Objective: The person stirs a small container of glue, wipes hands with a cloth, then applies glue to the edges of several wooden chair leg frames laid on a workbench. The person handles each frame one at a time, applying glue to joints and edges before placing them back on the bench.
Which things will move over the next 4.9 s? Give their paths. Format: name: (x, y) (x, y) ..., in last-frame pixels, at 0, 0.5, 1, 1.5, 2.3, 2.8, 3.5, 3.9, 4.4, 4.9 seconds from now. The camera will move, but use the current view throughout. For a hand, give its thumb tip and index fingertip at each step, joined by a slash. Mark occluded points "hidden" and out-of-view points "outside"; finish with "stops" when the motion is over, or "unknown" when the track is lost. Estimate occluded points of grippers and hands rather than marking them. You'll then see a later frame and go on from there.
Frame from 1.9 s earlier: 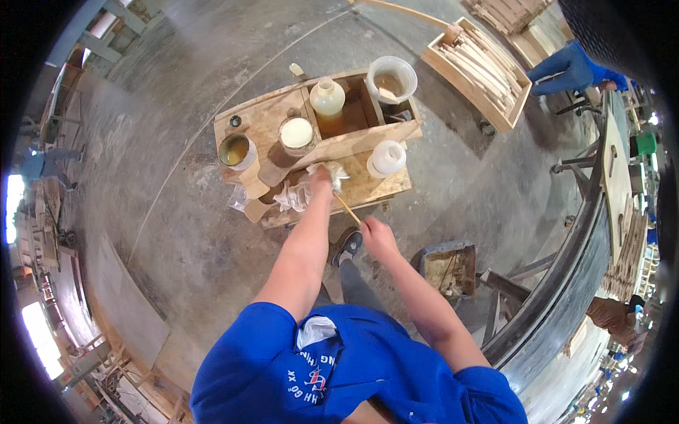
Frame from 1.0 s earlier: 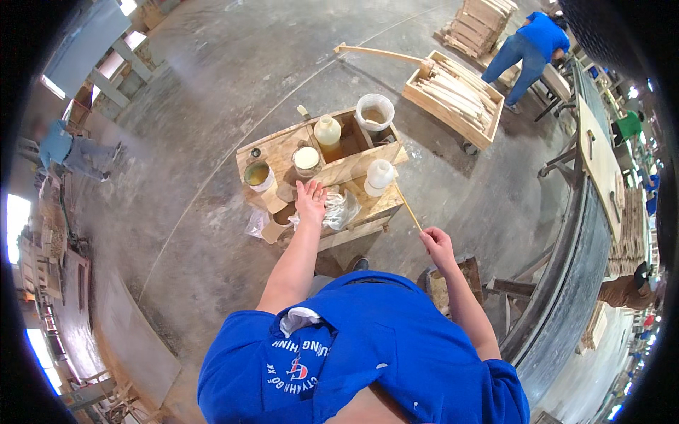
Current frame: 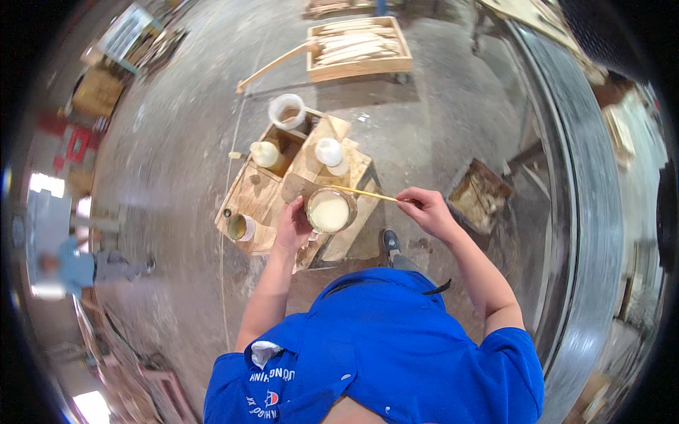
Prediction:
glue cup on wooden base: (329, 211) (394, 286) outside outside outside outside outside outside outside outside
thin wooden glue stick: (369, 194) (471, 316) outside outside outside hidden hidden hidden hidden hidden
left hand: (299, 197)/(309, 192) (388, 259)/(400, 258) (484, 411)/(483, 416) outside outside outside outside outside outside outside
right hand: (403, 205)/(400, 200) (464, 351)/(463, 343) outside outside unknown

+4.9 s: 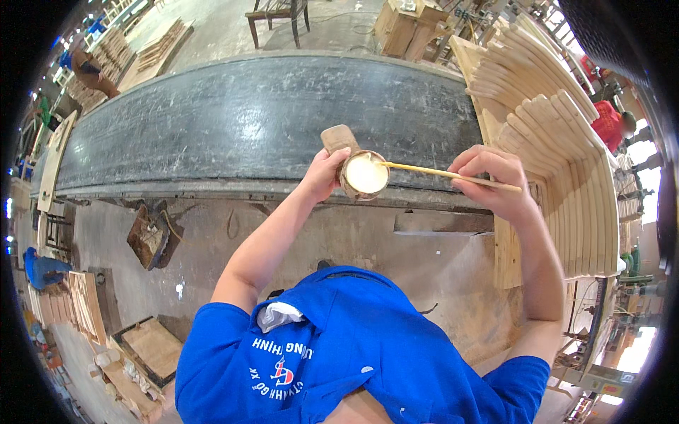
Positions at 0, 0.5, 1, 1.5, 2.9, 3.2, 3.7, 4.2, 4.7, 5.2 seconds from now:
glue cup on wooden base: (362, 173) (367, 141) (344, 145) (260, 198) (523, 231) stops
thin wooden glue stick: (448, 175) (412, 163) (468, 120) (493, 67) (527, 248) stops
white cloth: (528, 211) (528, 211) (528, 211) (528, 211) (528, 211) (528, 211) (534, 215) (523, 193) (392, 171) (356, 179)
left hand: (348, 149)/(353, 147) (338, 129)/(343, 131) (319, 137)/(327, 135) (226, 200)/(241, 189) (503, 214)/(499, 215) (502, 217)/(494, 224) (491, 200)/(495, 207) (542, 180)/(540, 161) (431, 152)/(406, 120) (348, 164)/(361, 148)
right hand: (460, 180)/(467, 180) (431, 167)/(428, 174) (488, 136)/(478, 137) (517, 90)/(506, 86) (533, 260)/(529, 261) (531, 259)/(527, 259) (544, 219)/(544, 220) (542, 185)/(543, 164) (409, 121)/(394, 104) (330, 158)/(324, 144)

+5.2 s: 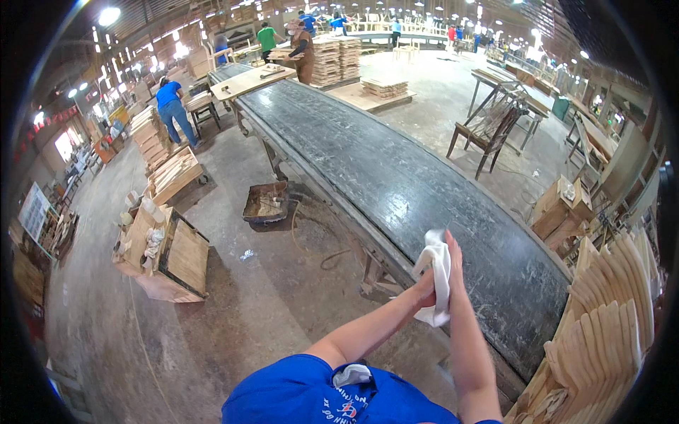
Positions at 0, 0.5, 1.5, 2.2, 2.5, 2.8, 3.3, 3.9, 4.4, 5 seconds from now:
white cloth: (434, 276) (443, 240) (468, 267) (451, 261) (476, 273) (473, 281) (483, 285) (505, 292) (500, 273) (498, 219)
left hand: (439, 257)/(453, 255) (446, 238)/(457, 233) (475, 230)/(489, 240) (460, 210)/(479, 225) (480, 246)/(492, 257) (479, 250)/(494, 261) (476, 270)/(481, 283) (511, 277)/(516, 277) (518, 269)/(522, 273) (498, 230)/(498, 231)
right hand: (431, 244)/(433, 236) (448, 235)/(453, 222) (481, 247)/(474, 242) (451, 247)/(458, 233) (487, 252)/(480, 249) (490, 254)/(478, 245) (502, 254)/(496, 248) (526, 267)/(512, 267) (512, 255)/(495, 258) (524, 216)/(506, 206)

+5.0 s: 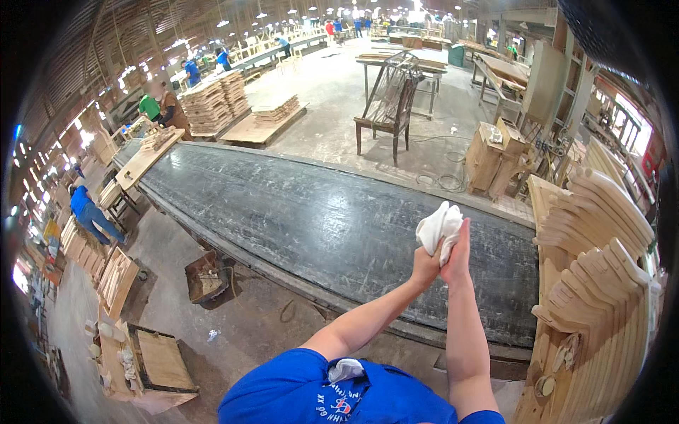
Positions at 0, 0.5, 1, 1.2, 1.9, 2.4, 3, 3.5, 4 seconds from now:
white cloth: (439, 229) (425, 247) (421, 236) (403, 242) (455, 252) (461, 230) (467, 264) (455, 255) (413, 258)
left hand: (444, 241)/(444, 240) (435, 252)/(441, 244) (421, 224)/(428, 229) (410, 232)/(422, 236) (462, 264)/(465, 255) (465, 225)/(464, 228) (466, 237)/(469, 234) (463, 243)/(465, 237) (424, 233)/(429, 240)
right hand: (469, 219)/(444, 212) (434, 239)/(420, 244) (428, 239)/(420, 243) (409, 254)/(420, 232) (476, 236)/(460, 237) (470, 233)/(455, 226) (468, 239)/(461, 232) (489, 230)/(475, 225) (429, 246)/(421, 244)

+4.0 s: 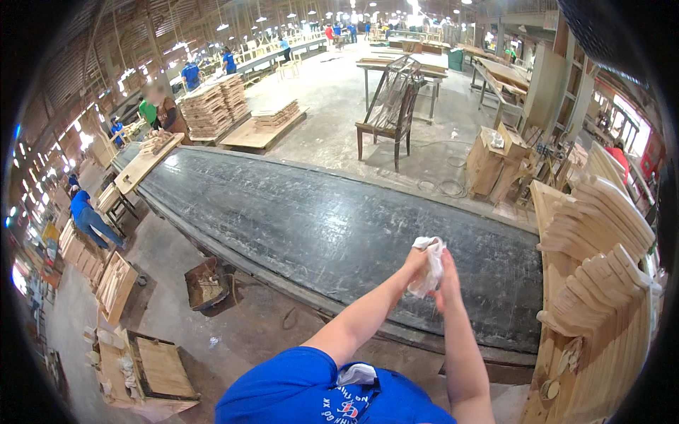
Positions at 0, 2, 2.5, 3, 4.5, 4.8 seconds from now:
white cloth: (426, 265) (486, 267) (465, 265) (593, 283) (595, 347) (595, 347)
wooden chair leg frame: hidden hidden hidden (642, 204) (631, 203) (624, 212)
left hand: (437, 239)/(442, 246) (472, 265)/(481, 263) (474, 282)/(475, 262) (490, 296)/(509, 270) (593, 174)/(593, 165) (568, 231)/(571, 213)
right hand: (444, 253)/(435, 251) (509, 263)/(499, 254) (484, 258)/(475, 257) (607, 284)/(605, 277) (617, 182)/(610, 177) (599, 202)/(596, 201)

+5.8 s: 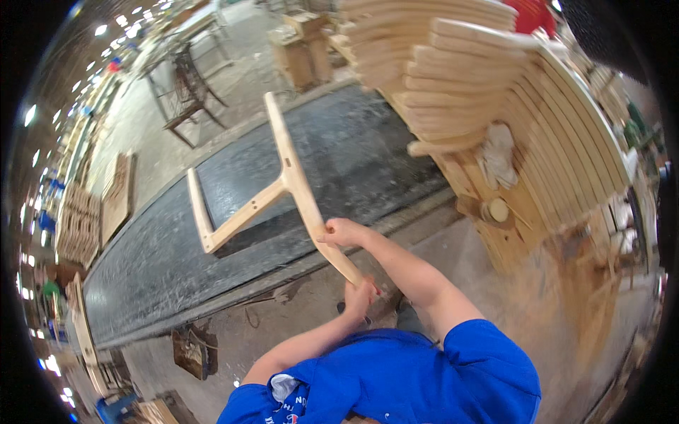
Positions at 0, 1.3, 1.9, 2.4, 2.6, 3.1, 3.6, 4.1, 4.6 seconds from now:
glue cup on wooden base: (494, 211) (473, 201) (310, 253) (226, 272) (216, 270) (202, 257) (202, 253) (202, 299) (206, 299)
thin wooden glue stick: (519, 218) (556, 198) (337, 218) (164, 267) (161, 260) (172, 236) (168, 223) (160, 239) (158, 237)
left hand: (371, 275)/(371, 281) (451, 201)/(449, 199) (297, 254)/(304, 241) (224, 276)/(233, 265) (217, 275)/(225, 263) (206, 264)/(212, 253) (205, 261)/(211, 250) (205, 305)/(209, 295) (208, 306)/(212, 295)
right hand: (318, 236)/(322, 233) (538, 202)/(533, 200) (337, 208)/(337, 207) (208, 253)/(212, 248) (204, 246)/(209, 244) (214, 217)/(215, 218) (205, 209)/(208, 209) (195, 230)/(200, 227) (194, 230)/(198, 226)

